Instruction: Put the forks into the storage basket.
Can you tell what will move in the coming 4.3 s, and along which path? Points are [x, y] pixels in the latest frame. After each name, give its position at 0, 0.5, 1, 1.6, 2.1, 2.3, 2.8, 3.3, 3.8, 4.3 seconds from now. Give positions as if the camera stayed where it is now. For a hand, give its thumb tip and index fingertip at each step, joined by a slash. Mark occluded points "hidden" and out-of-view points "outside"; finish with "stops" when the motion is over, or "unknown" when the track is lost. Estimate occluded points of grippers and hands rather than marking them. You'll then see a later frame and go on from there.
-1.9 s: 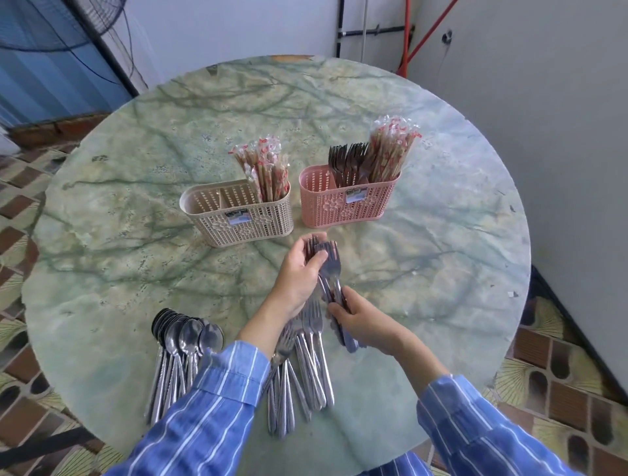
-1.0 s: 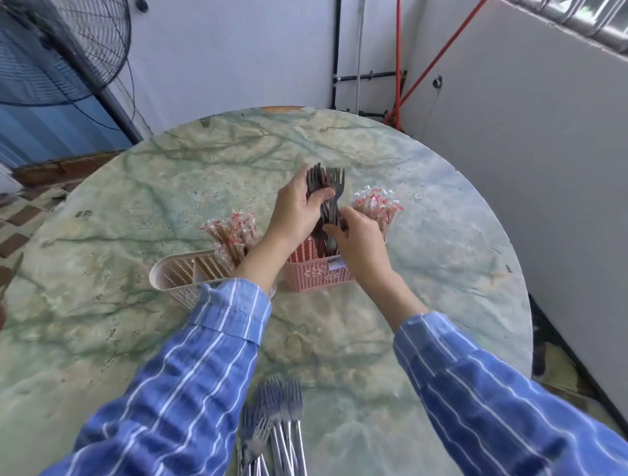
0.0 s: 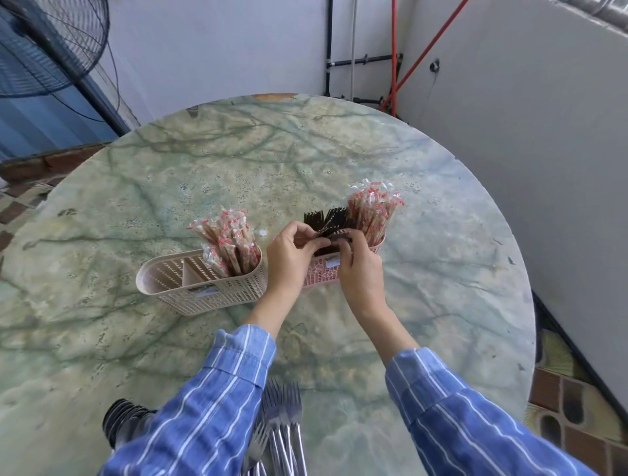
left hand: [328, 239]/[316, 238] [318, 233]/[313, 228] [316, 237]/[310, 228] [318, 235]/[319, 229] [315, 231]/[303, 226] [312, 234]/[306, 232] [319, 241]/[307, 230] [268, 379]/[262, 373] [268, 453]/[227, 412] [265, 429]/[246, 413]
right hand: [343, 242]/[342, 235] [344, 227]/[342, 223] [346, 236]/[341, 223] [343, 234]/[339, 228] [350, 232]/[348, 231] [351, 232]/[350, 230] [346, 249]/[341, 244] [314, 382]/[305, 374] [284, 420]/[302, 382] [269, 415]/[277, 381]

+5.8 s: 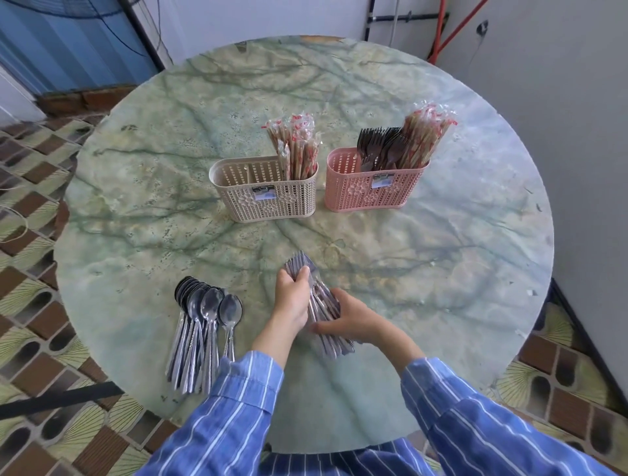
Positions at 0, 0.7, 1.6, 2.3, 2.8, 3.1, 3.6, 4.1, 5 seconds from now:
bunch of metal forks: [319, 302] [326, 306] [294, 283] [271, 272] [268, 267] [267, 272] [267, 268] [266, 267] [261, 250]
left hand: [304, 268]/[301, 271] [325, 252]/[324, 260] [271, 243]/[288, 239] [242, 218]/[257, 230] [253, 224]/[256, 223] [254, 221]/[255, 216] [256, 221]/[264, 212] [246, 194]/[259, 214] [245, 191]/[249, 202]
right hand: [308, 327]/[323, 306] [327, 324]/[318, 319] [273, 274]/[261, 289] [246, 260]/[248, 270] [236, 265]/[243, 276] [236, 270]/[238, 281] [230, 286]/[234, 284] [241, 259]/[241, 277] [239, 272]/[241, 275]

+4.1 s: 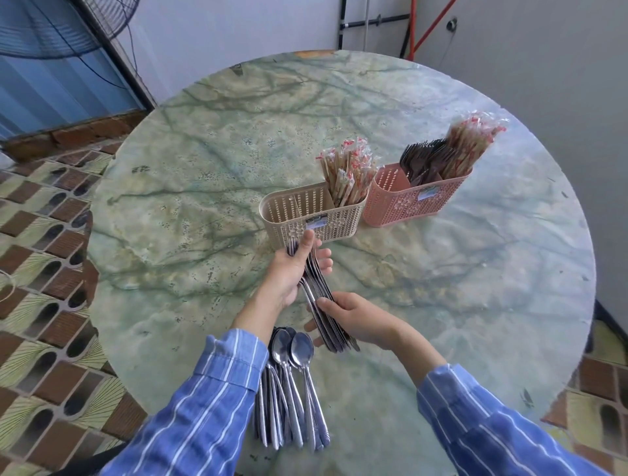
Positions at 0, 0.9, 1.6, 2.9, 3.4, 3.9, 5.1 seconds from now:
bunch of metal forks: [318, 294] [311, 278] [289, 157] [305, 168] [306, 189] [309, 193] [314, 190]
left hand: [313, 230]/[322, 246] [311, 226]/[313, 236] [289, 130]/[289, 127] [322, 159]/[313, 152] [315, 186]/[315, 174] [316, 189]/[294, 169] [303, 195]/[320, 163]
right hand: [318, 298]/[317, 315] [319, 312]/[321, 314] [313, 198]/[312, 182] [312, 190]/[317, 176] [310, 198]/[314, 203] [328, 194]/[326, 178] [327, 190]/[327, 167]

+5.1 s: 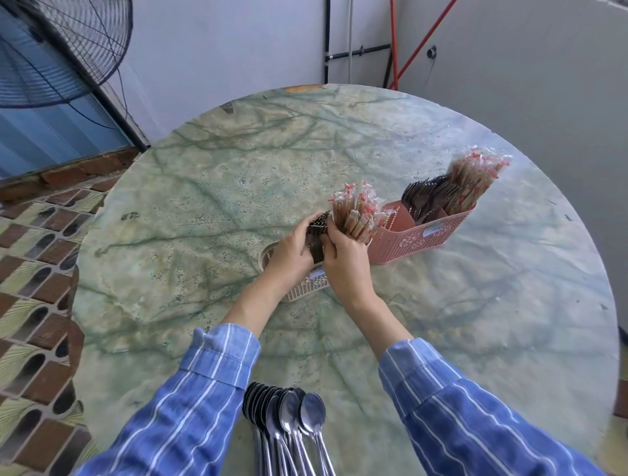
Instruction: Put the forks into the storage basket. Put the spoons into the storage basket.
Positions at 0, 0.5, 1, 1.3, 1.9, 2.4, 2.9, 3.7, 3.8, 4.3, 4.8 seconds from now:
bunch of metal spoons: [268, 434] [268, 434] [268, 434] [268, 434] [268, 434] [268, 434] [275, 439] [294, 434] [295, 434] [300, 430] [308, 420]
pile of metal spoons: [293, 436] [293, 436] [293, 436] [293, 436] [293, 436] [293, 436] [299, 439] [306, 446] [305, 446] [308, 446] [321, 436]
left hand: [304, 243]/[320, 208] [310, 241]/[306, 205] [321, 225]/[320, 203] [314, 224]/[314, 206] [302, 237]/[294, 215] [251, 317]/[247, 299] [299, 415]/[241, 398] [318, 421]/[265, 396] [318, 419]/[270, 395] [318, 408]/[283, 391] [311, 408]/[297, 381]
right hand: [330, 237]/[327, 212] [327, 238]/[325, 225] [330, 244]/[329, 216] [338, 246]/[330, 220] [347, 286]/[329, 266] [346, 354]/[330, 343] [330, 408]/[322, 388] [308, 412]/[310, 406] [310, 409]/[309, 402] [304, 423]/[302, 406] [316, 404]/[325, 387]

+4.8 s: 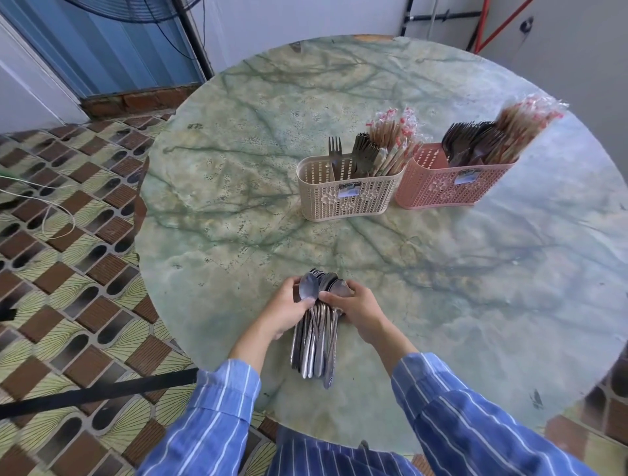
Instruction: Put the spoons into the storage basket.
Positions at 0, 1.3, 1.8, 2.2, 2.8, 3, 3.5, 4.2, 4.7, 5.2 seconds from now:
bunch of metal spoons: [308, 324] [282, 312] [294, 306] [339, 287] [459, 219] [498, 171] [518, 71] [508, 70] [525, 63] [524, 72]
pile of metal spoons: [317, 327] [337, 337] stops
left hand: [314, 300]/[307, 280] [285, 294]/[276, 275] [293, 278]/[288, 267] [347, 262]/[357, 256] [440, 183]/[440, 177] [472, 122]/[429, 129] [480, 9]/[460, 47] [458, 35]/[442, 66] [441, 47]/[456, 80] [473, 68]/[441, 84]
right hand: [319, 296]/[329, 290] [342, 290]/[346, 299] [366, 275]/[360, 286] [404, 260]/[410, 262] [472, 188]/[474, 182] [483, 131]/[484, 117] [478, 60]/[476, 44] [465, 77]/[464, 62] [464, 80]/[467, 68] [468, 140]/[461, 139]

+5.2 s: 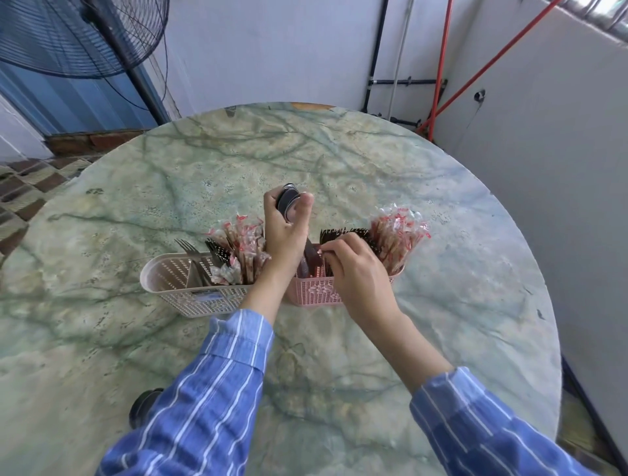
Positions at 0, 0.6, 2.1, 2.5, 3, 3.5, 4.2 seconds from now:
bunch of metal spoons: [299, 229] [308, 250] [316, 265] stops
pile of metal spoons: [145, 408] [145, 408] [145, 408] [145, 408] [145, 408] [145, 408] outside
pink plastic cutlery basket: [339, 284] [339, 284] [344, 283] [356, 295] [359, 297] [359, 298] [361, 292]
left hand: [311, 186]/[295, 192] [318, 236]/[313, 227] [300, 267]/[280, 244] [299, 276]/[289, 252] [305, 282]/[294, 255] [303, 283]/[295, 256] [153, 417]/[151, 400]
right hand: [331, 253]/[327, 249] [341, 234]/[338, 228] [315, 286]/[309, 283] [327, 299]/[316, 290] [335, 287]/[344, 263] [331, 283]/[330, 259] [223, 417]/[220, 405]

